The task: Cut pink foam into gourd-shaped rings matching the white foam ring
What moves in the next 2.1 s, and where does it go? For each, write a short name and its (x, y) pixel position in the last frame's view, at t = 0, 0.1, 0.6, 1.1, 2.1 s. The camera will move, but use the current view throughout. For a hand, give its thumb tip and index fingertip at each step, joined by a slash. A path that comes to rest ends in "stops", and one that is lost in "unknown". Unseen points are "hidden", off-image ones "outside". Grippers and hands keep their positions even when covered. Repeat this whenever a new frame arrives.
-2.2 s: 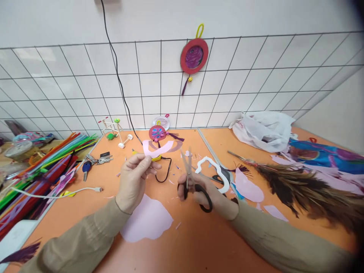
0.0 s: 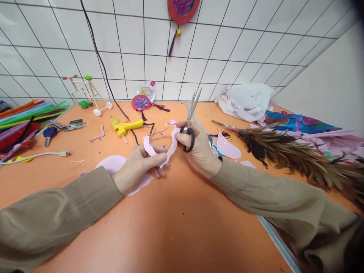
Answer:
black-handled scissors: (188, 125) (188, 126) (189, 129) (186, 132) (180, 140)
pink foam gourd-shaped ring: (160, 152) (160, 151) (156, 143) (157, 144) (157, 147)
left hand: (171, 155)/(168, 160) (172, 158)/(168, 158) (166, 152)/(160, 157) (165, 151)/(161, 156) (160, 150)/(155, 152)
right hand: (174, 136)/(178, 126) (175, 136)/(178, 126) (177, 140)/(179, 131) (174, 140)/(177, 132) (169, 158)/(164, 131)

